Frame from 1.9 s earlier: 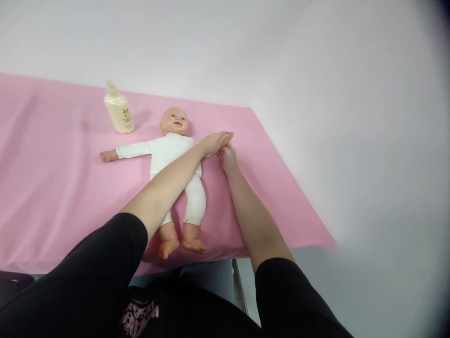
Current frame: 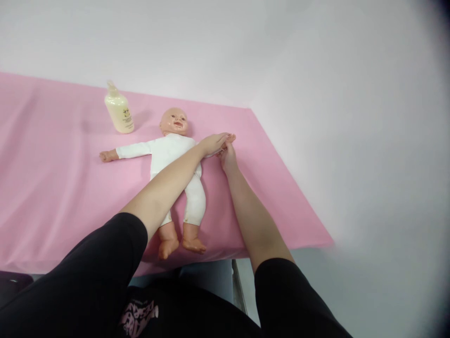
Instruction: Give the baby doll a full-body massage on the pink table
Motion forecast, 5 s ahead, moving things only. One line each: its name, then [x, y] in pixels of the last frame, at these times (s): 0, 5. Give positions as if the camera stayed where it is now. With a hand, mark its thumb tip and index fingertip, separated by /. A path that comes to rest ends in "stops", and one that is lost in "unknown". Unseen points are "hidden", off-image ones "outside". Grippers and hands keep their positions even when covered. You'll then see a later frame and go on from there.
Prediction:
right hand: [226, 137]/[222, 135] [119, 159]/[110, 152]

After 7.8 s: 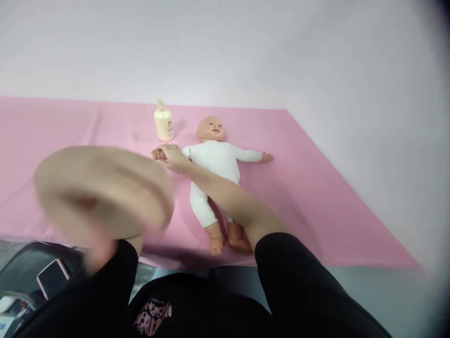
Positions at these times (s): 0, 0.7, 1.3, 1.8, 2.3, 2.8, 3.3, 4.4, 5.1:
right hand: [163, 158]/[156, 152] [159, 155]/[159, 149] [167, 157]/[167, 152] [169, 154]/[170, 146] [171, 156]/[169, 149] [170, 155]/[169, 151] [171, 156]/[168, 151] [171, 156]/[168, 150] [169, 159]/[166, 155]

